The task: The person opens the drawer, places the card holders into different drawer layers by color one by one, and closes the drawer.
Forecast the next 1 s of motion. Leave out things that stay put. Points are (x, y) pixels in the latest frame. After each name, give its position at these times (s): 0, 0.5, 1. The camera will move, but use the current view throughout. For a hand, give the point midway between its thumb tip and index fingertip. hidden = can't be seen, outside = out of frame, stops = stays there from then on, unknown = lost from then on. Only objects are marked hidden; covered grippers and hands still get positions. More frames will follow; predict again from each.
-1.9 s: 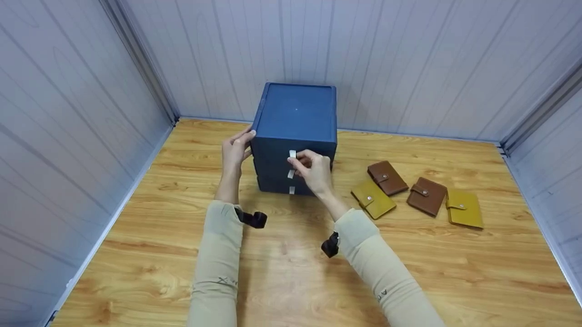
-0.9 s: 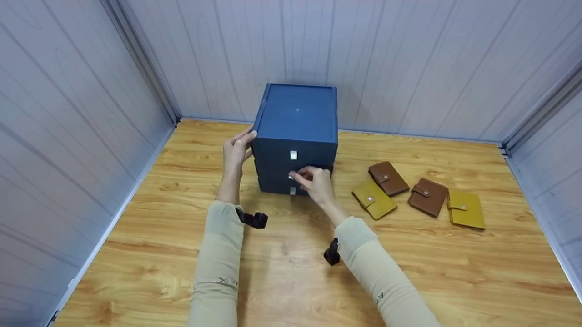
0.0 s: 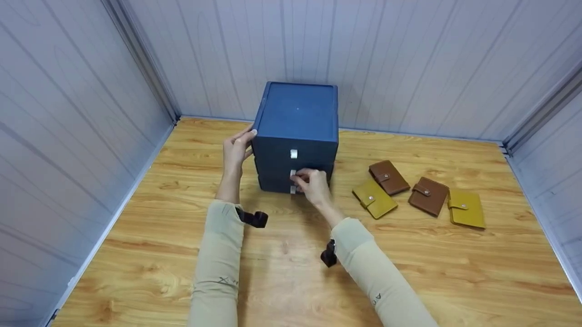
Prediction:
right hand: (288, 176) (288, 182) (288, 189)

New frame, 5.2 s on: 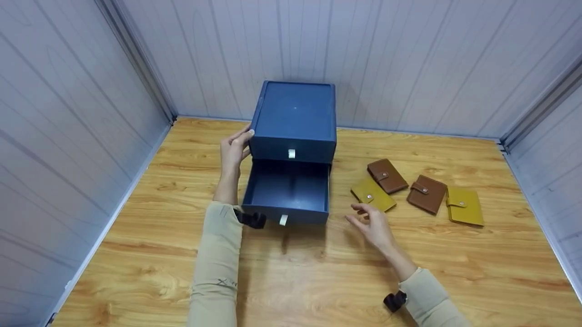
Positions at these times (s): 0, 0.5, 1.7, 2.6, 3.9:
right hand: (346, 210) (356, 199) (363, 190) (363, 191) (357, 191)

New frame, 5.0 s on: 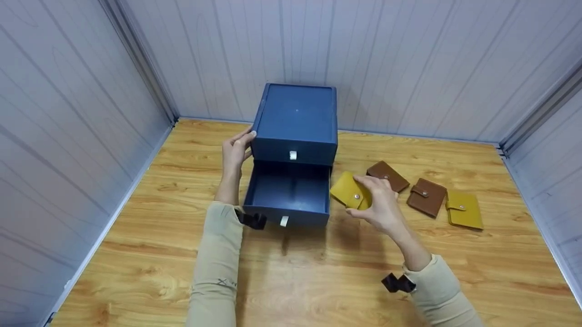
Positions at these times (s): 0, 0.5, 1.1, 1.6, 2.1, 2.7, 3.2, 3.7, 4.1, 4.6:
yellow card holder: (353, 193) (336, 190) (310, 186) (296, 185) (288, 185) (293, 196) stops
right hand: (347, 192) (329, 189) (305, 185) (291, 185) (283, 184) (285, 179) (296, 180) (318, 182) (339, 184) (364, 187)

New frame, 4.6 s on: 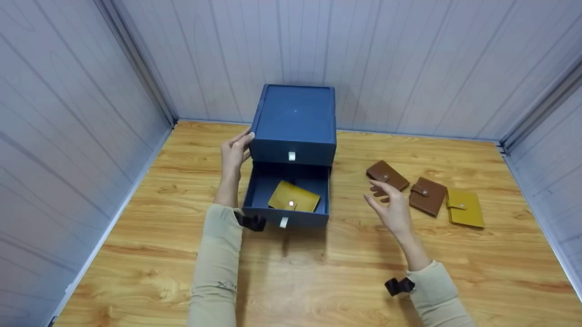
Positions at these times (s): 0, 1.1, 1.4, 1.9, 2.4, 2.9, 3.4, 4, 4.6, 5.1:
right hand: (364, 187) (422, 187) (435, 187) (449, 188) (457, 193) (459, 200) (458, 203) stops

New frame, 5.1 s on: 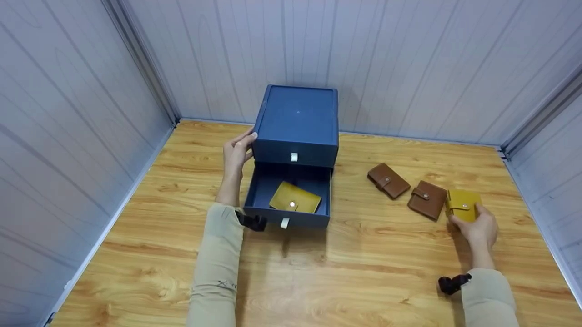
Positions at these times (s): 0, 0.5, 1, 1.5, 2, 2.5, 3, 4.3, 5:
yellow card holder: (465, 206) (457, 205) (447, 206) (436, 206) (425, 205) (411, 204) (395, 203) (348, 201) (325, 195)
right hand: (463, 208) (457, 207) (448, 208) (438, 209) (426, 208) (411, 209) (395, 209) (348, 205) (326, 199)

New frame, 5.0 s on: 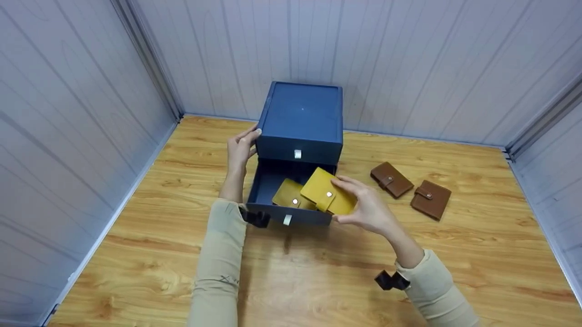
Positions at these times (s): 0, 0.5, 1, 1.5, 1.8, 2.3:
yellow card holder: (328, 193) (310, 188) (301, 184) (295, 182) (301, 194) (301, 194)
right hand: (329, 197) (312, 191) (302, 186) (296, 183) (295, 178) (292, 182)

